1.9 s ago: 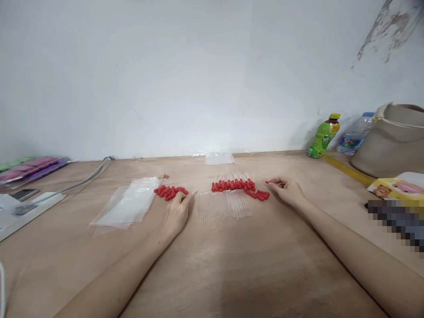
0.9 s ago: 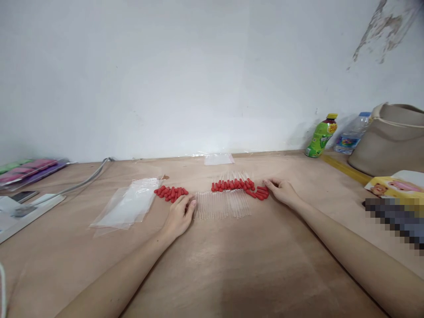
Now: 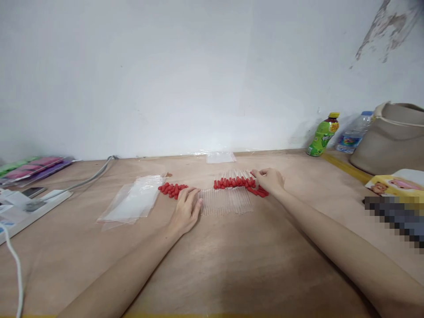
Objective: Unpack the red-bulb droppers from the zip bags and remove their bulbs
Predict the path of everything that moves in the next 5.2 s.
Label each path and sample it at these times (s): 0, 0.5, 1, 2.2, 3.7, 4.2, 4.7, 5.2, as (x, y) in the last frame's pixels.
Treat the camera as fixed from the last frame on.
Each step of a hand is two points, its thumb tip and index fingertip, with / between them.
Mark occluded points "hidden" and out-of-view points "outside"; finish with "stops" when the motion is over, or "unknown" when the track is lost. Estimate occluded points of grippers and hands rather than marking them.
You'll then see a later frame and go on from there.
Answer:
red rubber bulb: (254, 180) (236, 203) (231, 210) (248, 197) (264, 185) stops
clear dropper tube: (249, 174) (222, 205) (219, 211) (207, 197) (201, 202) hidden hidden hidden
red rubber bulb: hidden hidden hidden hidden (252, 182) (252, 180) (255, 173) (237, 207)
clear dropper tube: hidden hidden hidden hidden (248, 173) (248, 173) (245, 162) (226, 206)
left hand: (200, 200)/(202, 191) (217, 210)/(223, 197) (220, 212)/(224, 208) (201, 203)/(206, 199) (201, 202)/(204, 197) (201, 203)/(205, 198) (201, 203)/(205, 195) (224, 213)/(229, 205)
right hand: (254, 169)/(256, 178) (241, 205)/(240, 203) (228, 213)/(225, 206) (247, 196)/(243, 192) (262, 176)/(265, 182) (251, 177)/(253, 180) (253, 170)/(252, 176) (235, 209)/(229, 204)

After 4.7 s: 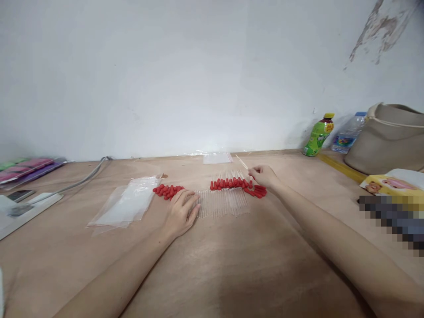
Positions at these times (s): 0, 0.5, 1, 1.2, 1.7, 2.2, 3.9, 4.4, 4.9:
red rubber bulb: (252, 174) (234, 209) (229, 215) (228, 216) (231, 217) (273, 172) hidden hidden (259, 183)
clear dropper tube: (242, 163) (222, 208) (218, 215) (217, 216) (218, 217) (188, 192) hidden hidden hidden
red rubber bulb: hidden hidden hidden hidden hidden (246, 184) (248, 183) (248, 179) (213, 211)
clear dropper tube: hidden hidden hidden hidden hidden hidden (243, 175) (251, 164) (225, 208)
left hand: (197, 205)/(201, 197) (220, 215)/(226, 207) (218, 217)/(222, 213) (217, 218)/(222, 215) (215, 220)/(220, 217) (182, 200)/(189, 190) (196, 205)/(197, 197) (202, 206)/(205, 197) (215, 215)/(219, 208)
right hand: (249, 171)/(248, 176) (231, 211)/(226, 206) (226, 216)/(225, 215) (226, 218)/(225, 217) (232, 219)/(225, 216) (265, 174)/(266, 173) (248, 177)/(253, 176) (249, 170)/(249, 173) (231, 209)/(230, 209)

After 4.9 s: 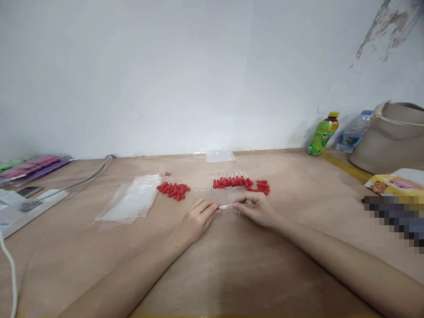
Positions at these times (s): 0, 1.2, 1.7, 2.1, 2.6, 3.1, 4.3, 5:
red rubber bulb: (216, 208) (218, 220) (218, 222) (190, 183) (177, 182) hidden hidden hidden
clear dropper tube: (228, 206) (229, 220) (230, 221) (233, 190) (226, 198) hidden hidden hidden
red rubber bulb: hidden hidden hidden hidden hidden (236, 181) (236, 180) (211, 202)
clear dropper tube: hidden hidden hidden hidden hidden hidden (234, 172) (225, 201)
left hand: (218, 212)/(222, 205) (221, 221)/(219, 223) (215, 219)/(213, 222) (189, 188)/(194, 183) (181, 184)/(180, 179) (191, 195)/(188, 191) (204, 205)/(208, 197) (212, 204)/(215, 203)
right hand: (234, 207)/(233, 207) (236, 222)/(234, 221) (244, 219)/(239, 218) (239, 196)/(235, 193) (227, 199)/(229, 200) (216, 209)/(226, 200) (235, 175)/(237, 183) (230, 208)/(230, 196)

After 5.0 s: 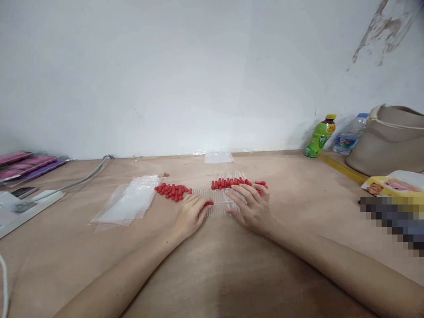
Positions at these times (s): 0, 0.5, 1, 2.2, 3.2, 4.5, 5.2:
red rubber bulb: (209, 203) (216, 211) (218, 217) (196, 194) hidden hidden hidden
clear dropper tube: (223, 202) (226, 211) (228, 217) (236, 193) (224, 202) hidden hidden
red rubber bulb: hidden hidden hidden hidden hidden (232, 200) (226, 212)
clear dropper tube: hidden hidden hidden hidden hidden (218, 201) (216, 212)
left hand: (210, 206)/(213, 204) (220, 214)/(224, 206) (219, 220)/(225, 214) (195, 196)/(198, 192) (201, 202)/(199, 195) (210, 209)/(215, 195) (215, 214)/(215, 212)
right hand: (228, 210)/(228, 197) (230, 212)/(225, 210) (231, 219)/(225, 217) (244, 195)/(240, 193) (220, 204)/(226, 198) (239, 201)/(235, 197) (225, 214)/(223, 213)

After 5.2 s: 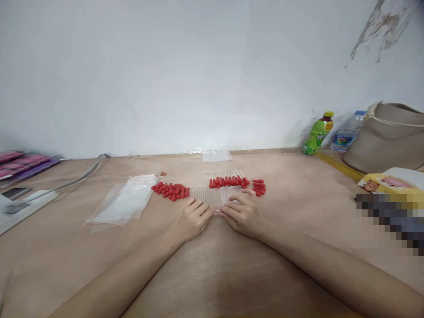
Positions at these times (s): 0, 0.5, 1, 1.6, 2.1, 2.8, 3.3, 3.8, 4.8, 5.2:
red rubber bulb: (224, 211) (226, 214) (258, 177) (262, 177) (259, 181) hidden hidden (259, 180) stops
clear dropper tube: (213, 211) (214, 213) (200, 194) (201, 202) (201, 202) hidden hidden hidden hidden hidden
red rubber bulb: hidden hidden hidden hidden (246, 181) (249, 182) (252, 181) (234, 204) (226, 215) (228, 217)
clear dropper tube: hidden hidden hidden hidden (242, 174) (242, 174) (244, 172) (220, 203) (216, 215) (216, 217)
left hand: (213, 213)/(213, 211) (212, 216)/(212, 216) (196, 202)/(201, 196) (201, 206)/(205, 202) (208, 218)/(205, 203) (204, 219)/(203, 202) (199, 204)/(201, 193) (209, 209)/(218, 200) (216, 218)/(221, 216) (215, 219)/(218, 216)
right hand: (223, 213)/(221, 211) (228, 213)/(223, 214) (257, 176)/(252, 175) (261, 178)/(259, 176) (263, 177)/(261, 178) (249, 179)/(253, 182) (249, 176)/(251, 182) (241, 207)/(239, 206) (226, 218)/(220, 214) (228, 218)/(222, 216)

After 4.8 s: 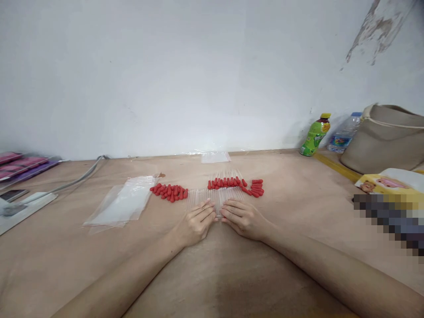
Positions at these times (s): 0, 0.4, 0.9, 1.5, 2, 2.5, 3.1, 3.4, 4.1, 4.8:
red rubber bulb: (225, 216) (227, 218) (249, 188) (265, 175) (259, 181) stops
clear dropper tube: (215, 216) (215, 218) (192, 193) (191, 197) (194, 203) hidden hidden hidden hidden hidden
red rubber bulb: hidden hidden hidden (244, 183) (244, 183) (244, 183) (250, 168) (241, 206) (228, 216) (233, 218)
clear dropper tube: hidden hidden hidden hidden (240, 174) (240, 174) (241, 158) (228, 203) (218, 216) (219, 218)
left hand: (215, 219)/(219, 217) (213, 220)/(217, 217) (187, 199)/(190, 196) (188, 200)/(194, 194) (197, 205)/(197, 198) (192, 202)/(195, 196) (193, 203)/(196, 194) (200, 208)/(201, 190) (217, 219)/(222, 215) (214, 221)/(219, 218)
right hand: (225, 219)/(219, 215) (227, 219)/(220, 217) (251, 190)/(247, 184) (268, 176)/(268, 173) (260, 183)/(259, 182) (250, 175)/(252, 177) (247, 167)/(248, 172) (240, 205)/(237, 203) (228, 220)/(224, 217) (233, 221)/(227, 218)

